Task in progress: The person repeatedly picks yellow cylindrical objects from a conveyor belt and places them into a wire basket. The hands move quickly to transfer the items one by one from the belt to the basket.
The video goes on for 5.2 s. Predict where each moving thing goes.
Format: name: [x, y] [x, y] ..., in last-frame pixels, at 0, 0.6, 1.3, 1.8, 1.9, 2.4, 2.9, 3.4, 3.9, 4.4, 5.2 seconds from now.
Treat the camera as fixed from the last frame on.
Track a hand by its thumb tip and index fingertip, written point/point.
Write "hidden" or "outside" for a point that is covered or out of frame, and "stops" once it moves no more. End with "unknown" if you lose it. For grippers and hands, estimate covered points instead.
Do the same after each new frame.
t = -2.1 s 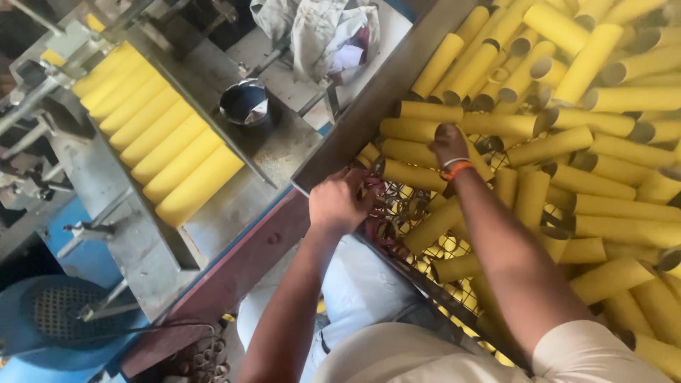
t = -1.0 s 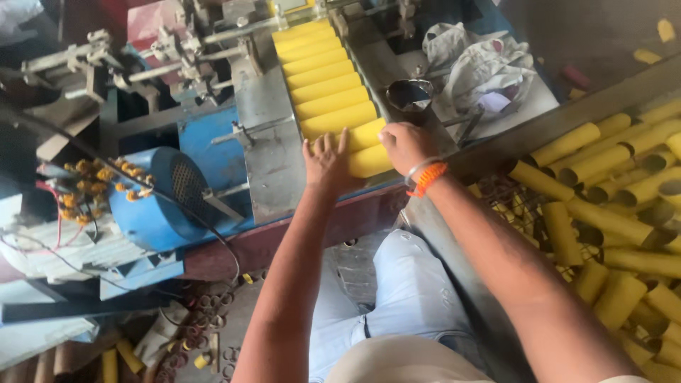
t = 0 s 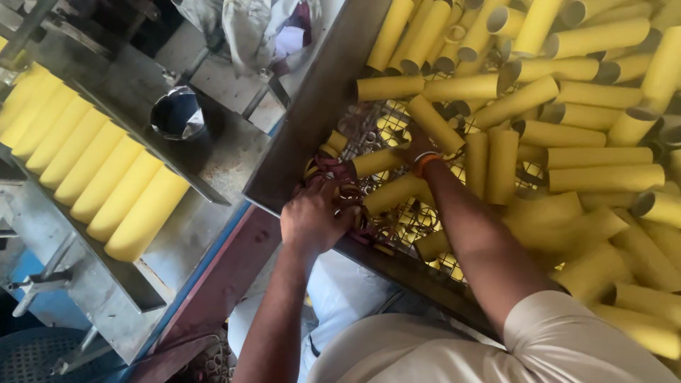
yellow tube: [435, 124] [439, 116] [164, 195] [168, 214] [155, 216] [110, 203] stops
yellow tube: [381, 161] [416, 134] [224, 210] [200, 228] [187, 232] [133, 221] stops
yellow tube: hidden [384, 198] hidden hidden hidden [370, 193] [364, 180] [354, 157] [130, 233] [149, 218] [119, 206]
yellow tube: hidden [395, 234] [395, 234] [395, 234] [395, 234] [395, 234] [387, 218] [375, 197] [154, 286] [174, 237] [141, 219]
left hand: [355, 210]/[341, 181] [355, 207]/[343, 184] [268, 235]/[172, 190] [224, 245]/[153, 208] [223, 238]/[144, 205] [339, 207]/[324, 178] [340, 203]/[327, 182] [327, 216]/[317, 197] [210, 287]/[122, 275] [215, 242]/[145, 211] [353, 205]/[338, 171]
right hand: [393, 150]/[405, 126] [449, 130]/[465, 118] [264, 125]/[246, 88] [272, 147]/[269, 132] [349, 141]/[348, 126] [394, 190]/[405, 169] [376, 202]/[358, 193] [391, 133]/[377, 114] [218, 149]/[194, 123] [268, 100]/[275, 95] [400, 210]/[396, 172]

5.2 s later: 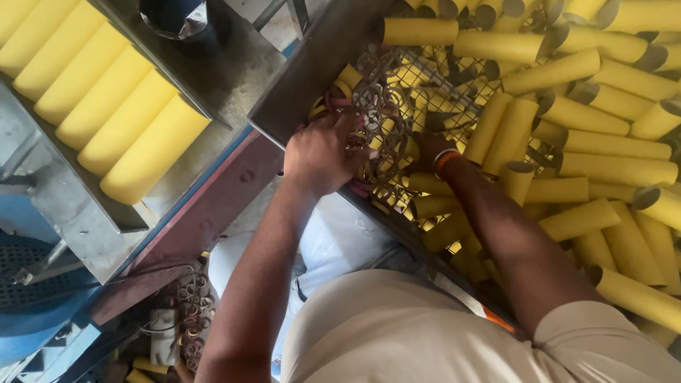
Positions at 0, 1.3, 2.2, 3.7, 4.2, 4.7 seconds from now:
yellow tube: hidden [406, 24] [152, 128] [91, 102] stops
yellow tube: hidden [413, 91] [185, 149] [116, 129] stops
yellow tube: hidden hidden hidden [365, 108] [405, 24] [107, 161]
yellow tube: hidden hidden hidden [373, 135] [419, 85] [136, 193]
left hand: [370, 154]/[357, 116] [346, 176]/[339, 158] [216, 172]/[145, 114] [362, 140]/[347, 117] [341, 169]/[333, 175] [201, 175]/[62, 119]
right hand: [404, 173]/[406, 134] [492, 32]/[482, 10] [352, 61]/[344, 44] [395, 110]/[397, 99] [498, 4]/outside [165, 95]/[148, 79]

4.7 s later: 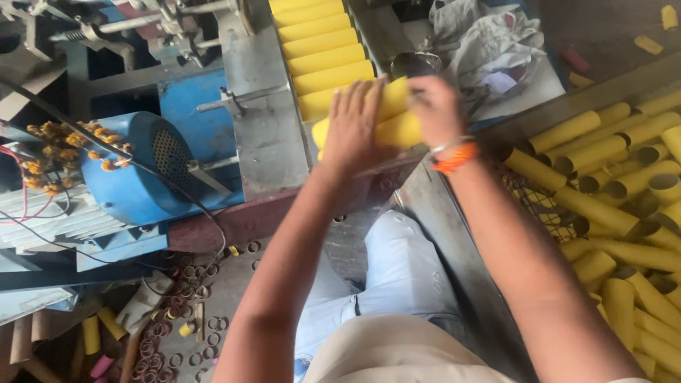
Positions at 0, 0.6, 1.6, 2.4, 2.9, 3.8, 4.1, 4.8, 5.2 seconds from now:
yellow tube: [362, 113] [363, 90] [363, 90] [363, 90] [363, 90] [363, 90] hidden hidden hidden
yellow tube: [375, 138] [379, 116] [379, 116] [379, 116] [379, 116] [379, 116] hidden hidden hidden
yellow tube: hidden hidden [553, 243] [575, 255] [608, 245] [348, 116] [338, 85] stops
yellow tube: hidden hidden hidden [525, 296] [584, 275] [359, 142] [347, 106] stops
yellow tube: hidden hidden hidden hidden hidden hidden [510, 231] [489, 257] [480, 238]
yellow tube: hidden hidden hidden hidden hidden hidden hidden [457, 299] [510, 253]
left hand: [403, 154]/[378, 77] [395, 163]/[389, 112] [493, 215]/[491, 195] [495, 226]/[490, 210] [506, 234]/[500, 213] [361, 164]/[350, 107] [471, 187]/[476, 133] [488, 207]/[488, 183] [490, 206]/[490, 162]
right hand: [410, 100]/[408, 87] [554, 223]/[557, 221] [586, 257]/[580, 247] [559, 278]/[542, 273] [624, 253]/[612, 248] [493, 155]/[489, 148] [521, 243]/[524, 233] [444, 276]/[446, 276] [503, 230]/[494, 226]

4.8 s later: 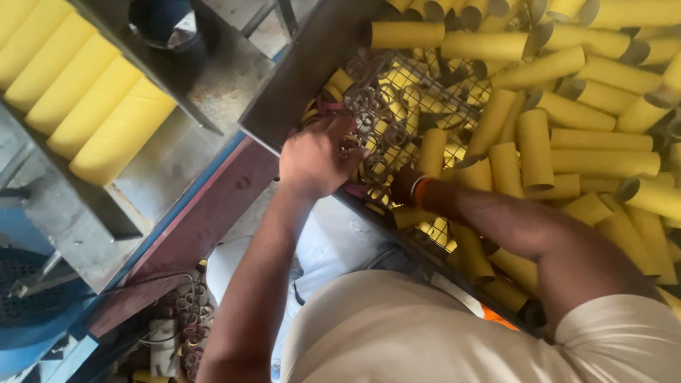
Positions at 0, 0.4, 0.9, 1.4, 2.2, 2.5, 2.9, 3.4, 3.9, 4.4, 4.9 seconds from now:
yellow tube: [431, 157] [398, 163] [277, 39] [170, 131] [123, 118] [123, 118] [123, 118] [123, 118] [123, 118] hidden hidden
yellow tube: [417, 215] [433, 164] [310, 94] [196, 153] [148, 142] [148, 142] [148, 142] [148, 142] [148, 142] hidden hidden
yellow tube: hidden hidden hidden hidden [379, 107] [389, 107] [389, 85] [330, 29] [146, 157] [146, 149] [123, 127]
yellow tube: hidden hidden hidden hidden [412, 128] [420, 119] [404, 120] [374, 75] [206, 155] [187, 168] [148, 152]
left hand: [364, 154]/[352, 125] [368, 150]/[343, 97] [238, 197]/[137, 155] [224, 176]/[146, 124] [362, 138]/[345, 103] [363, 137]/[346, 110] [365, 134]/[350, 105] [304, 190]/[303, 177] [217, 193]/[108, 139] [236, 164]/[161, 115] [361, 136]/[343, 111]
right hand: [397, 198]/[401, 195] [419, 140]/[409, 139] [352, 24]/[346, 6] [238, 92]/[217, 83] [362, 165]/[358, 153] [375, 150]/[377, 140] [433, 80]/[418, 75] [445, 30]/[434, 5] [222, 110]/[196, 104] [432, 92]/[426, 83] [395, 93]/[397, 66]

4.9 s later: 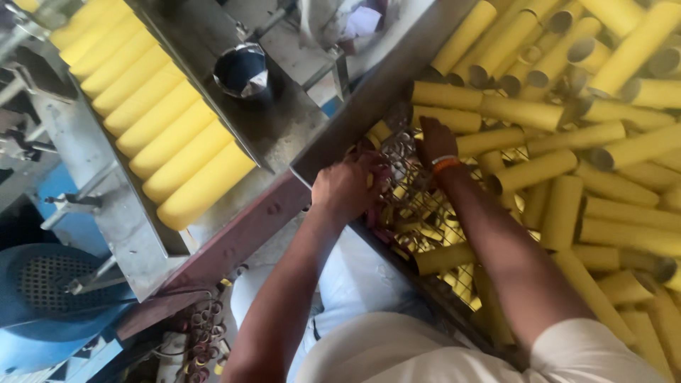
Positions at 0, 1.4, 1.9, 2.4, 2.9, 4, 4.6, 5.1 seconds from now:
yellow tube: [447, 120] [387, 129] [204, 182] [188, 187] [156, 160] stops
yellow tube: [490, 141] [412, 173] [229, 207] [212, 209] [174, 185] stops
yellow tube: hidden hidden hidden hidden [476, 156] [456, 138] [270, 173] [184, 190]
yellow tube: hidden hidden hidden hidden [517, 177] [468, 165] [290, 216] [207, 211]
left hand: [386, 183]/[370, 159] [252, 227]/[260, 232] [240, 239]/[158, 186] [234, 227]/[198, 200] [259, 298]/[245, 293] [301, 290]/[295, 287] [220, 288]/[202, 270] [227, 225]/[174, 183]
right hand: [416, 141]/[420, 118] [462, 140]/[457, 131] [272, 158]/[241, 151] [431, 149]/[429, 139] [445, 186]/[440, 163] [466, 142]/[464, 144] [332, 165]/[334, 144] [278, 159]/[267, 153]

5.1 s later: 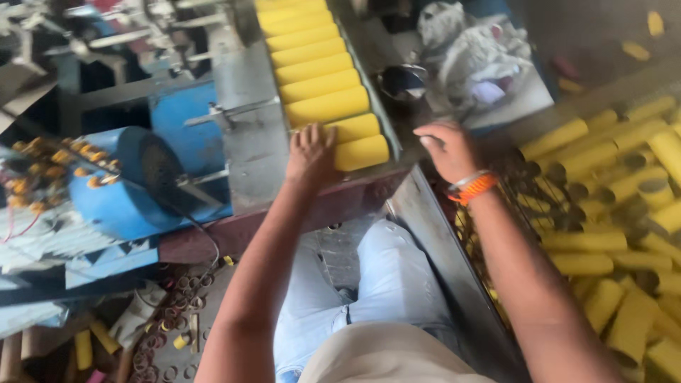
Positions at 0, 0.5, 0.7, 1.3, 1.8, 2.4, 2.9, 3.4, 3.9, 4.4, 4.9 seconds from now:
yellow tube: [336, 132] [332, 103] [332, 103] [332, 103] [332, 103] [332, 103] [332, 103] hidden hidden hidden hidden
yellow tube: [347, 155] [340, 125] [340, 125] [340, 125] [340, 125] [340, 125] [340, 125] hidden hidden hidden hidden
yellow tube: hidden [582, 255] [571, 247] [536, 247] [584, 142] [428, 125] [347, 131] [339, 102] stops
yellow tube: hidden hidden [569, 277] [576, 268] [570, 186] [430, 159] [358, 157] [347, 125] stops
yellow tube: hidden hidden [504, 302] [504, 302] [504, 302] [504, 302] [504, 302] [504, 302] [510, 299] [504, 239] [459, 134]
yellow tube: hidden hidden [504, 292] [504, 292] [504, 292] [504, 292] [504, 292] [504, 292] [505, 281] [507, 268] [462, 170]
left hand: [347, 176]/[332, 123] [462, 207]/[465, 155] [484, 218]/[486, 185] [475, 223]/[473, 196] [474, 196]/[465, 177] [387, 197]/[351, 162] [360, 185]/[341, 118] [481, 209]/[480, 160] [497, 221]/[504, 192] [506, 221]/[497, 174] [397, 172]/[357, 117]
right hand: [425, 141]/[420, 133] [542, 255]/[541, 253] [524, 249]/[528, 238] [512, 250]/[511, 248] [649, 175]/[654, 158] [486, 131]/[494, 116] [459, 137]/[456, 128] [509, 267]/[509, 257] [473, 292]/[463, 288] [517, 241]/[508, 231] [520, 143]/[531, 121]

